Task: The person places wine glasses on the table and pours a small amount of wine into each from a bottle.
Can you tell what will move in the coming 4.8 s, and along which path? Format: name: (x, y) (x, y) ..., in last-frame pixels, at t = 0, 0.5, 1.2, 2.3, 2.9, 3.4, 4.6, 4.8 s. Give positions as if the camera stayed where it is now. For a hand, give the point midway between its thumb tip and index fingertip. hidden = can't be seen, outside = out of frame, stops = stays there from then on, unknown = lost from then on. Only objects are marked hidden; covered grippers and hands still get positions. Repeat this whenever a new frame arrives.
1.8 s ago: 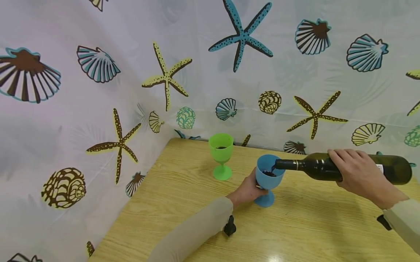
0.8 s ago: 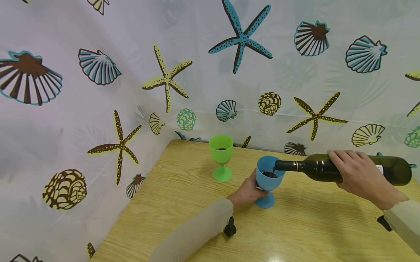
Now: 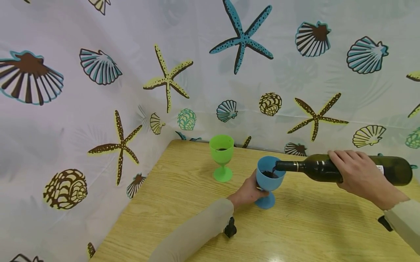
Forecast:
right hand: (309, 166) (309, 166) (308, 170) (302, 176) (296, 178) (288, 178) (313, 163) (318, 163)

